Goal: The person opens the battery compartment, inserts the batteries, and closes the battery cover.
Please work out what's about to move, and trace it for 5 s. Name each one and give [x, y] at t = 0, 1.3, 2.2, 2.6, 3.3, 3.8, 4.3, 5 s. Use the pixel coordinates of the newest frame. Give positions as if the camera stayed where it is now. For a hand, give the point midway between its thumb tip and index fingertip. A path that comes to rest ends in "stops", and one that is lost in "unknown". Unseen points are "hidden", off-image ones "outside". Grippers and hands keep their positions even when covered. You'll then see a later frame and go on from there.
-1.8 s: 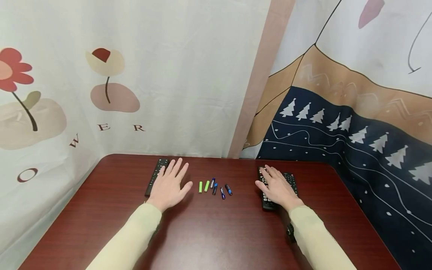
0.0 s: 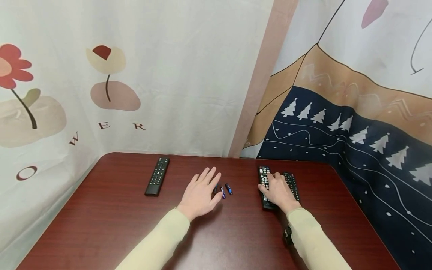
large black remote control: [266, 187] [264, 184] [254, 184] [248, 181] [241, 178] [238, 176] stops
left hand: [215, 183] [224, 187] [226, 186] [227, 184] [229, 184] [230, 186] [233, 187] [233, 188]
right hand: [260, 180] [259, 179] [248, 176] [242, 174] [236, 171] stops

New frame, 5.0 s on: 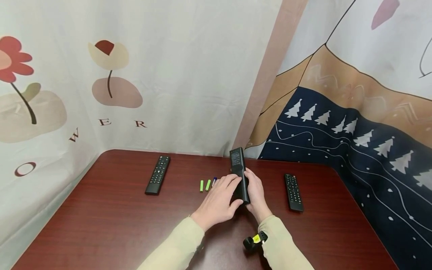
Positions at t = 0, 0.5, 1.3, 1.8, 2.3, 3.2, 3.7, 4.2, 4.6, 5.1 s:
black battery cover: hidden hidden [237, 191] [235, 189] [233, 189] [227, 187] [219, 188] [211, 188] [205, 188] [198, 189]
left hand: [236, 189] [235, 190] [235, 192] [231, 188] [227, 186] [219, 183] [211, 182] [203, 182] [198, 182] [190, 183]

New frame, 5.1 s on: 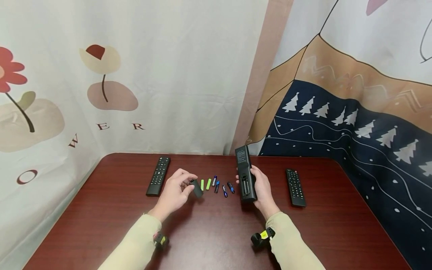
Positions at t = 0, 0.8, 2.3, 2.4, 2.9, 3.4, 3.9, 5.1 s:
black battery cover: [196, 189] [192, 193] [190, 195] [190, 195] [192, 198] [192, 198] hidden hidden
left hand: [189, 183] [184, 187] [183, 188] [183, 188] [185, 186] [190, 184] [194, 184] [198, 186]

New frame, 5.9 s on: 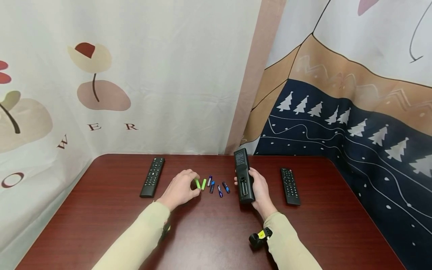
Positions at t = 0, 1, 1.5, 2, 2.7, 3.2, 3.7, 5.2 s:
large black remote control: [244, 175] [240, 176] [237, 176] [235, 177] stops
green battery: [198, 184] [204, 182] [209, 181] [214, 180] [219, 180] [223, 180] [228, 182] [230, 186]
left hand: [193, 185] [199, 184] [203, 182] [210, 182] [215, 181] [220, 182] [224, 183] [226, 186]
right hand: [242, 168] [238, 169] [235, 168] [233, 168] stops

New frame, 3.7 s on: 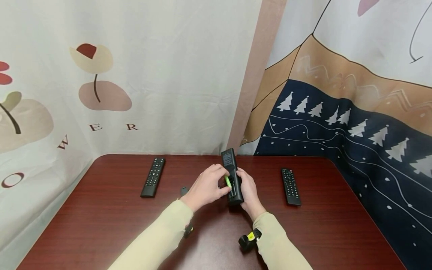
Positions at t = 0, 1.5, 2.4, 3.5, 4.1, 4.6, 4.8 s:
green battery: [228, 182] [231, 186] [234, 187] [235, 186] stops
left hand: [224, 183] [226, 186] [231, 191] [232, 190] [227, 191] [219, 189] [217, 189]

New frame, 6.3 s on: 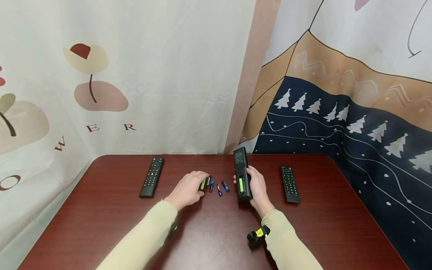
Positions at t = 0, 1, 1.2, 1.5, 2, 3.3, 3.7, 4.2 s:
green battery: [203, 184] [203, 184] [203, 184] [203, 183] [204, 183] [213, 181] [217, 182] [221, 183]
left hand: [200, 184] [198, 185] [199, 185] [199, 185] [201, 184] [209, 183] [213, 183] [218, 184]

